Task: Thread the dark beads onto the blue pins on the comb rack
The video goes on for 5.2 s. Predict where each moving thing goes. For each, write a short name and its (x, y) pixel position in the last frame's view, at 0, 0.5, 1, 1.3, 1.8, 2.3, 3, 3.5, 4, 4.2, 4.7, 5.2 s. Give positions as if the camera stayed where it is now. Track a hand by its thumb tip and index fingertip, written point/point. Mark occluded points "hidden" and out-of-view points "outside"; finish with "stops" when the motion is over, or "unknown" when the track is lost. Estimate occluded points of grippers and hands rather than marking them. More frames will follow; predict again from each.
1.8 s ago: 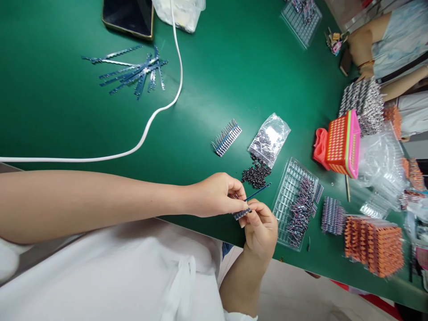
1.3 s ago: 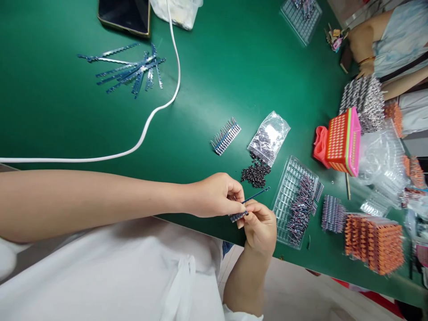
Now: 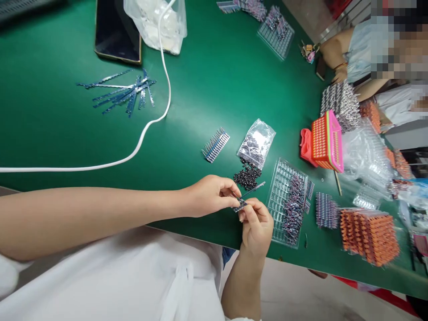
blue strip with small comb of pins: (243, 201) (243, 209) (241, 197) (240, 195) (239, 195) (238, 173) (238, 173) (238, 175) (242, 194) (247, 203) (249, 207) (249, 206)
small metal pin with dark bead: hidden hidden (253, 203) (259, 212) hidden hidden hidden hidden hidden hidden hidden hidden
small dark bead: hidden hidden hidden hidden hidden hidden (240, 192) (238, 195) (245, 201) (248, 203) hidden hidden
left hand: (241, 205)/(240, 202) (244, 208)/(238, 214) (245, 199)/(239, 199) (245, 196)/(237, 196) (245, 197)/(236, 198) (240, 177)/(234, 179) (238, 177)/(233, 179) (238, 178)/(233, 181) (243, 195)/(240, 196) (245, 206)/(243, 207) stops
right hand: (247, 205)/(245, 206) (247, 211)/(243, 211) (259, 209)/(253, 211) (266, 219)/(262, 219) (312, 201)/(310, 200) (259, 207)/(255, 199) (250, 202)/(244, 195) (241, 199)/(239, 191) (248, 203)/(245, 205) (252, 205)/(249, 208) stops

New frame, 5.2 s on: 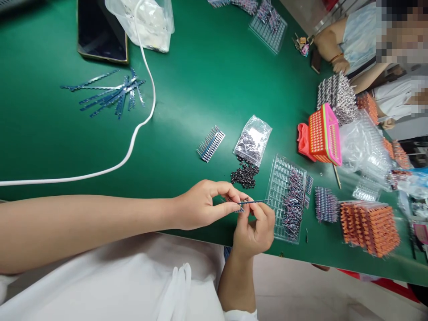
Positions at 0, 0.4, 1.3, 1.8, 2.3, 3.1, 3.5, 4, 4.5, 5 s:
blue strip with small comb of pins: (245, 204) (244, 203) (243, 195) (243, 197) (239, 200) (238, 200) (238, 200) (237, 202) (237, 204) (236, 206)
left hand: (240, 207)/(240, 209) (238, 205)/(241, 208) (241, 201)/(239, 200) (241, 202)/(239, 202) (238, 202)/(234, 205) (236, 205)/(233, 205) (236, 204)/(233, 205) (234, 206)/(232, 208) (232, 206)/(230, 211) (233, 208)/(229, 214)
right hand: (246, 205)/(248, 204) (244, 203)/(245, 201) (247, 205)/(245, 206) (246, 205)/(245, 205) (242, 207)/(242, 207) (242, 208)/(239, 208) (242, 207)/(240, 207) (240, 209)/(238, 206) (238, 209)/(236, 209) (237, 212)/(237, 211)

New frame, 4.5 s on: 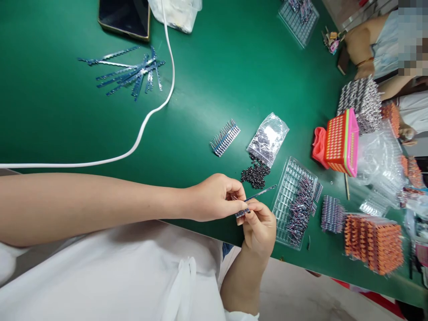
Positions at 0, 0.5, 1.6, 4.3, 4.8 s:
blue strip with small comb of pins: (247, 204) (247, 206) (249, 199) (248, 191) (253, 180)
left hand: (243, 207)/(240, 211) (244, 209)/(239, 214) (248, 202)/(242, 206) (249, 193)/(243, 193) (250, 184)/(244, 183)

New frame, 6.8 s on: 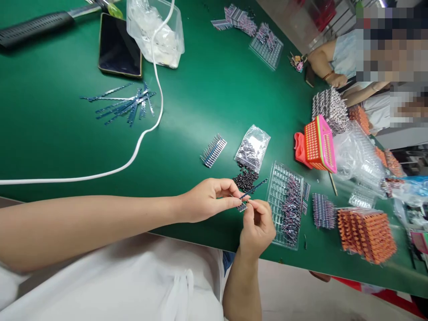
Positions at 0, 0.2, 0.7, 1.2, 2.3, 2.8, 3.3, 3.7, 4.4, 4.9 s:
blue strip with small comb of pins: (245, 198) (245, 199) (244, 200) (245, 206) (246, 217) (244, 218) (245, 205) (244, 199) (244, 202) (244, 203)
left hand: (243, 203)/(239, 203) (243, 205)/(239, 204) (242, 204)/(238, 205) (241, 209)/(238, 210) (237, 212)/(241, 217) (235, 215)/(241, 221) (240, 208)/(239, 210) (243, 203)/(238, 203) (241, 202)/(239, 206) (241, 202)/(239, 207)

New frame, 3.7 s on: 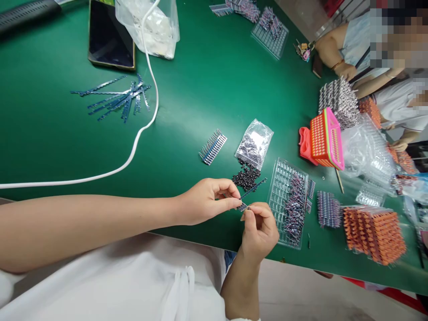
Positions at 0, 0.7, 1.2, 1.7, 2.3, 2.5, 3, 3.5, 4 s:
blue strip with small comb of pins: (245, 199) (245, 201) (245, 203) (243, 202) (242, 203) (243, 203) (239, 205) (238, 208) (238, 209)
left hand: (243, 203)/(238, 203) (242, 202)/(239, 206) (241, 202)/(239, 207) (241, 204)/(237, 207) (240, 207)/(239, 205) (240, 207)/(239, 206) (237, 208)/(234, 210) (235, 209)/(231, 214) (235, 212)/(232, 216)
right hand: (248, 210)/(249, 211) (248, 210)/(248, 211) (247, 209)/(247, 211) (244, 212)/(245, 213) (245, 211)/(244, 211) (245, 211)/(245, 211) (240, 213)/(240, 212) (237, 214)/(239, 213) (237, 216)/(238, 214)

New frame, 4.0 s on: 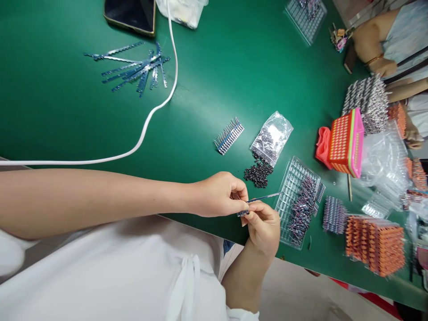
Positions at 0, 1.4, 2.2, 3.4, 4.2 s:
blue strip with small comb of pins: (249, 205) (249, 203) (250, 195) (253, 196) (249, 195)
left hand: (248, 208)/(243, 211) (249, 208)/(243, 209) (251, 199)/(245, 198) (251, 202)/(248, 204) (247, 198)/(241, 203)
right hand: (247, 212)/(249, 209) (248, 209)/(247, 209) (252, 205)/(251, 202) (254, 204)/(253, 202) (251, 202)/(246, 200)

